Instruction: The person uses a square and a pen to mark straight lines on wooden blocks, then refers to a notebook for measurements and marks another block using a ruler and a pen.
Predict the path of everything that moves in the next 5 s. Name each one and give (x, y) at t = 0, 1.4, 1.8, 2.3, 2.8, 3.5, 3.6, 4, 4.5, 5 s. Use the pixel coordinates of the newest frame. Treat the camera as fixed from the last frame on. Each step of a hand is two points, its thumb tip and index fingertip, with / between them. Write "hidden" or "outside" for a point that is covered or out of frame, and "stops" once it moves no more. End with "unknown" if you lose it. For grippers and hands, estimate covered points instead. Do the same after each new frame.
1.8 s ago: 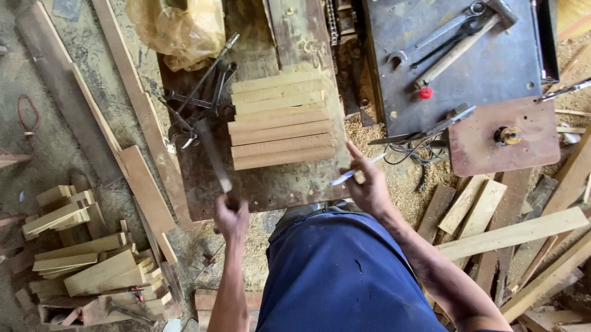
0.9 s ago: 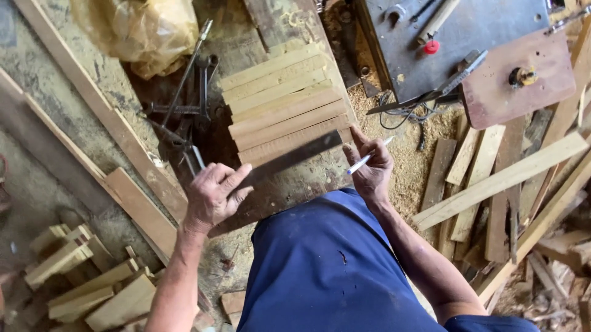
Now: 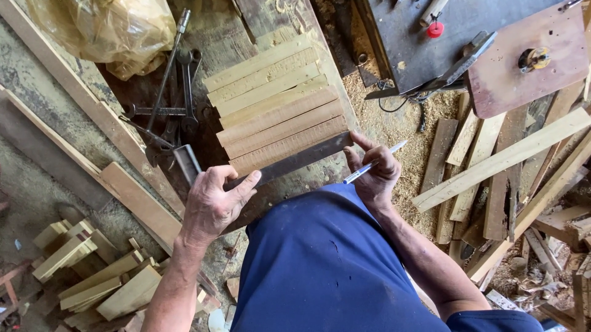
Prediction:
metal try square: (286, 166) (270, 173) (265, 174) stops
blue and white pen: (374, 163) (293, 156) (284, 162) (284, 159) (279, 162) (278, 163) (279, 161) (280, 160) (279, 152) (270, 158)
left hand: (252, 188)/(258, 174) (236, 194)/(239, 190) (239, 181)/(240, 172) stops
right hand: (341, 149)/(362, 165) (265, 164)/(263, 158) (261, 166)/(258, 161) (263, 169)/(262, 166) (257, 171)/(259, 170) (258, 172)/(258, 169) (258, 170)/(258, 168) (259, 173)/(259, 168) (256, 156)/(251, 154) (248, 163)/(245, 154)

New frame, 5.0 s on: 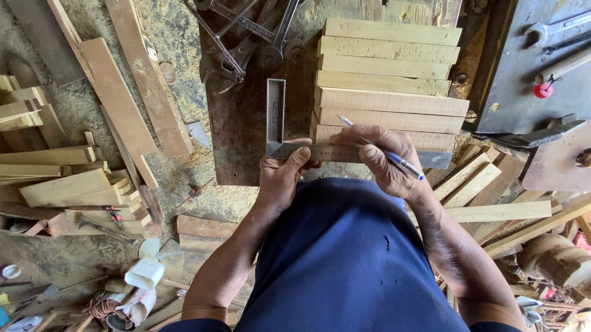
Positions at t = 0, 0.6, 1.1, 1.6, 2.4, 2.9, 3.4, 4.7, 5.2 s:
blue and white pen: (383, 150) (384, 147) (384, 147) (386, 158) (370, 160) (368, 157) (422, 146) (483, 195) (485, 193)
right hand: (361, 145)/(348, 130) (359, 146)/(347, 126) (362, 142)/(349, 124) (354, 147)/(349, 142) (336, 155)/(339, 153) (336, 153)/(337, 151) (399, 118)/(379, 102) (457, 172)/(467, 174) (460, 175)/(470, 175)

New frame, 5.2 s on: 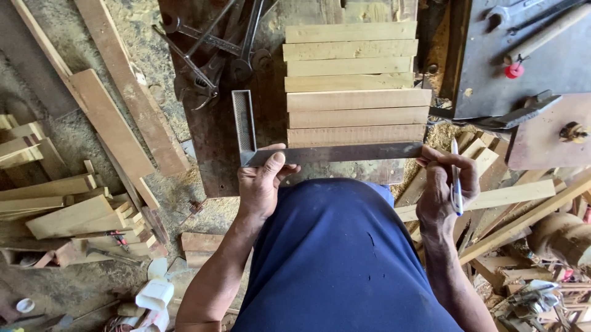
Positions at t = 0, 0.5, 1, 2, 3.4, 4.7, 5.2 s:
metal try square: (319, 154) (318, 154) (315, 155) (316, 154) (310, 181) (296, 228) (316, 224)
blue and white pen: (456, 177) (455, 178) (358, 147) (355, 143) (408, 161) (392, 183) (438, 171)
pinkish wooden block: (356, 140) (356, 140) (356, 140) (356, 140) (348, 149) (373, 169) (366, 162)
left hand: (280, 156)/(282, 148) (281, 156)/(282, 149) (280, 155)/(283, 147) (282, 154)/(284, 146) (258, 165)/(274, 168) (252, 229)/(265, 228) (273, 200)/(286, 206)
right hand: (432, 162)/(440, 161) (446, 157)/(443, 152) (336, 145)/(320, 131) (331, 141)/(318, 120) (395, 169)/(408, 132) (371, 182)/(371, 177) (418, 160)/(423, 161)

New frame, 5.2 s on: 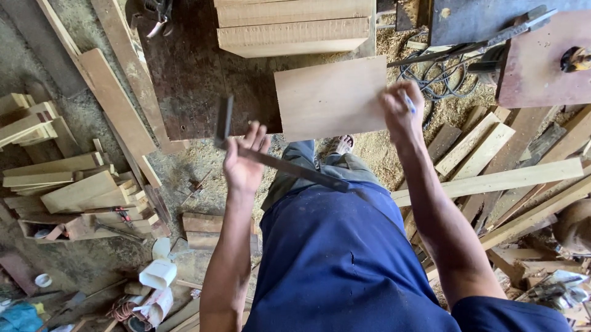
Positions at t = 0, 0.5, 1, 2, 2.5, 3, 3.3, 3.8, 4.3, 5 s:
metal try square: (275, 163) (281, 165) (271, 158) (256, 167) (256, 166) (258, 165) (259, 165) (259, 166) (260, 166) (385, 102)
blue and white pen: (408, 101) (408, 96) (408, 96) (334, 137) (340, 133) (352, 129) (356, 132) (353, 127) (399, 110) (368, 172)
pinkish wooden block: (331, 98) (329, 117) (322, 113) stops
left hand: (228, 135)/(241, 140) (225, 134)/(244, 145) (234, 136)/(248, 144) (209, 144)/(227, 154) (210, 144)/(228, 154) (212, 142)/(230, 152) (214, 142)/(232, 151) (214, 143)/(231, 153) (226, 145)/(248, 155) (383, 127)/(382, 90)
right hand: (385, 91)/(391, 91) (430, 76)/(398, 95) (398, 80)/(398, 78) (309, 134)/(309, 128) (322, 130)/(321, 124) (332, 124)/(333, 119) (336, 128)/(336, 125) (332, 121)/(333, 117) (379, 99)/(388, 92) (337, 176)/(352, 161)

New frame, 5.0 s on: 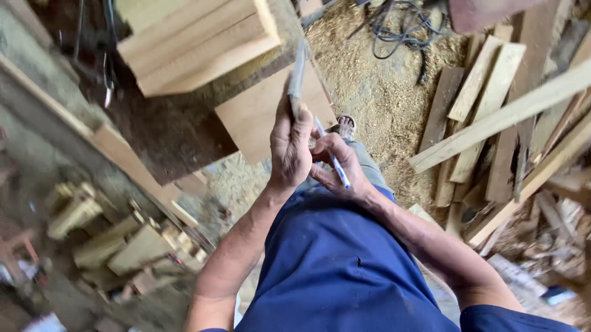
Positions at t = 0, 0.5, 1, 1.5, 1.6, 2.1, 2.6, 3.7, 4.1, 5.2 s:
metal try square: (296, 88) (306, 102) (312, 98) (319, 95) (319, 94) (320, 91) (322, 91) (325, 99) stops
blue and white pen: (332, 155) (329, 154) (343, 140) (345, 132) (346, 132) (347, 134) (351, 129) (368, 131) (353, 130) (366, 106)
left hand: (304, 112)/(290, 76) (275, 93)/(273, 70) (278, 74)/(281, 59) (295, 71)/(293, 55) (296, 71)/(294, 55) (298, 71)/(296, 53) (310, 79)/(297, 52) (317, 91)/(294, 54) stops
right hand: (304, 170)/(313, 150) (321, 147)/(329, 126) (337, 124)/(346, 127) (332, 134)/(341, 133) (335, 132)/(343, 134) (336, 133)/(343, 134) (338, 130)/(347, 132) (355, 107)/(352, 115) (340, 120)/(341, 126) (351, 84)/(346, 73)

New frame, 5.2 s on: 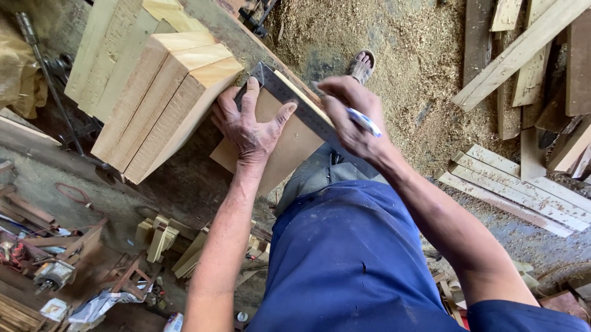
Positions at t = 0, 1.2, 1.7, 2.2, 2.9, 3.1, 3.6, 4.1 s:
metal try square: (308, 111) (302, 113) (305, 115) (301, 113) (303, 116) (301, 127) (250, 157) (243, 159)
blue and white pen: (353, 114) (312, 107) (324, 93) (310, 92) (380, 157) (402, 154) (343, 145) (301, 125)
left hand: (294, 105)/(254, 80) (295, 103)/(253, 78) (296, 102)/(252, 78) (295, 101)/(251, 76) (294, 102)/(253, 80) (247, 109)/(232, 103) (220, 205)/(208, 203) (213, 190)/(198, 192)
right hand: (326, 97)/(316, 84) (301, 108)/(297, 106) (301, 90)/(285, 84) (290, 90)/(277, 77) (369, 158)/(357, 159) (381, 143)/(372, 140) (318, 141)/(332, 121) (284, 122)/(288, 128)

